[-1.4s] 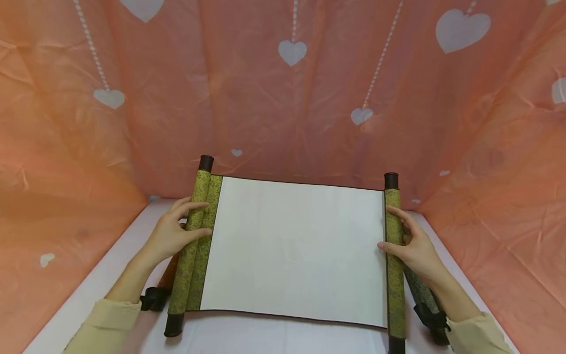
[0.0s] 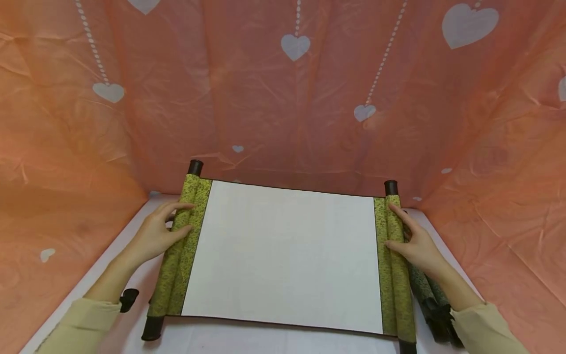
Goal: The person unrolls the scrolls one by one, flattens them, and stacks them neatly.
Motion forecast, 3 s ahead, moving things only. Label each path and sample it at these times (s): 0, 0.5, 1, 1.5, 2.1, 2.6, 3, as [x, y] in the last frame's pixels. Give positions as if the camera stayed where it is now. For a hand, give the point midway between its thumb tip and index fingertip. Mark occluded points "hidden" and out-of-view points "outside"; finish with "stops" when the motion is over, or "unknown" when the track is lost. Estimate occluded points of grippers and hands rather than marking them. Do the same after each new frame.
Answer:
yellow-green scroll: [287, 255] [278, 254] [269, 248] [265, 247] [262, 251] stops
left hand: [189, 217] [181, 214] [179, 211] [182, 211] [183, 218] stops
right hand: [384, 222] [375, 218] [358, 213] [347, 212] [338, 216] [335, 218] [334, 217]

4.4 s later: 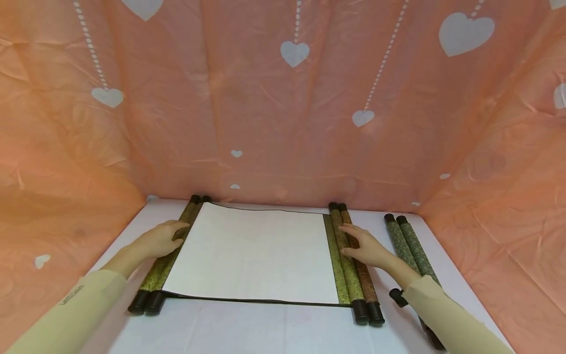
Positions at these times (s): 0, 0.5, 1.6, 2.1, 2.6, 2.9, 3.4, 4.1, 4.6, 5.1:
dark green scroll: [416, 262] [416, 262] [416, 262] [416, 262] [416, 273] [413, 273] [409, 273] [406, 263] [383, 252] [333, 252]
left hand: [182, 234] [222, 225] [337, 238] [371, 255] [392, 266] [402, 273] [403, 275] [402, 258] [378, 246] [329, 236]
right hand: [337, 238] [359, 228] [423, 256] [419, 261] [415, 263] [410, 263] [407, 263] [410, 250] [391, 240] [342, 240]

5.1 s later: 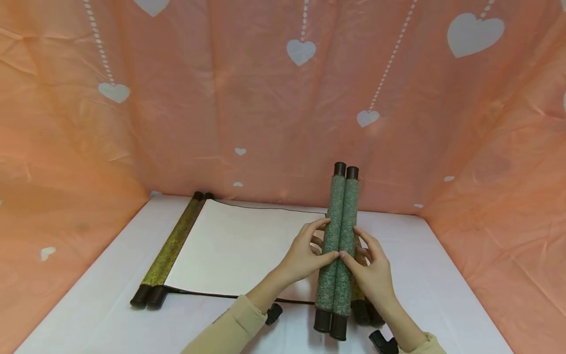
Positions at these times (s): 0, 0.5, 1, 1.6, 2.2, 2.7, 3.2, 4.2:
dark green scroll: [339, 250] [294, 255] [289, 257] [290, 258] [290, 258] [291, 249] [292, 246] [293, 244]
left hand: [331, 236] [286, 226] [280, 226] [275, 228] [279, 230] [272, 223] [266, 224] [259, 213]
right hand: [345, 240] [297, 247] [294, 247] [305, 246] [300, 245] [311, 238] [323, 235] [335, 227]

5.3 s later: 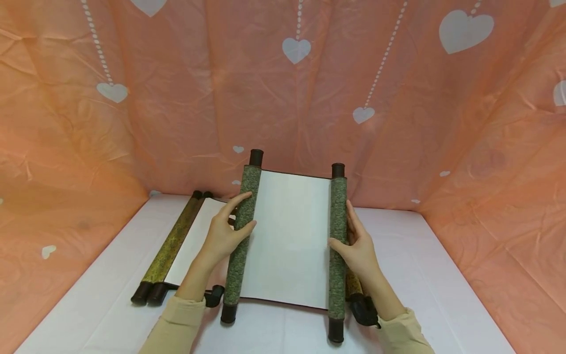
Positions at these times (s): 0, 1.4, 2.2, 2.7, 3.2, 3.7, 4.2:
left hand: [250, 208] [240, 207] [229, 204] stops
right hand: [335, 219] [345, 217] [361, 217] [359, 215] [367, 215] stops

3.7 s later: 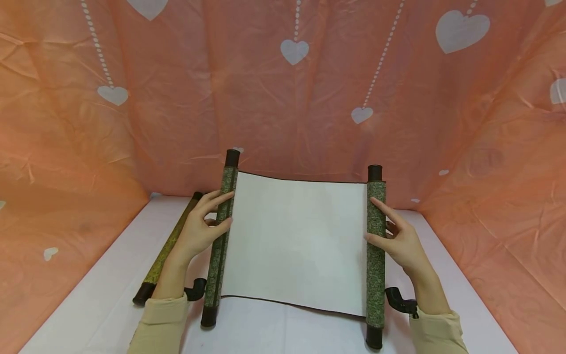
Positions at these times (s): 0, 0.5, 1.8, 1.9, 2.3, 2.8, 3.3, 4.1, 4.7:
dark green scroll: [298, 244] [298, 246] [300, 245] [300, 246] [300, 248] [300, 250] [302, 252] [293, 253] [288, 250]
left hand: [230, 207] [230, 208] [218, 205] [215, 205] [208, 205] [203, 207] [205, 209] [196, 209] [191, 207]
right hand: [366, 217] [366, 217] [380, 217] [381, 217] [386, 218] [392, 218] [385, 221] [393, 217] [382, 217]

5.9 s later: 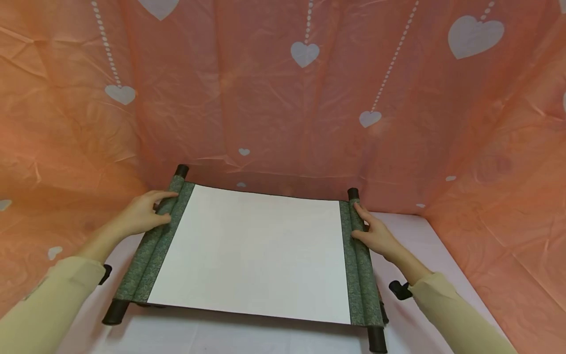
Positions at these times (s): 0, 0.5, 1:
right hand: [350, 217] [337, 215] [330, 214]

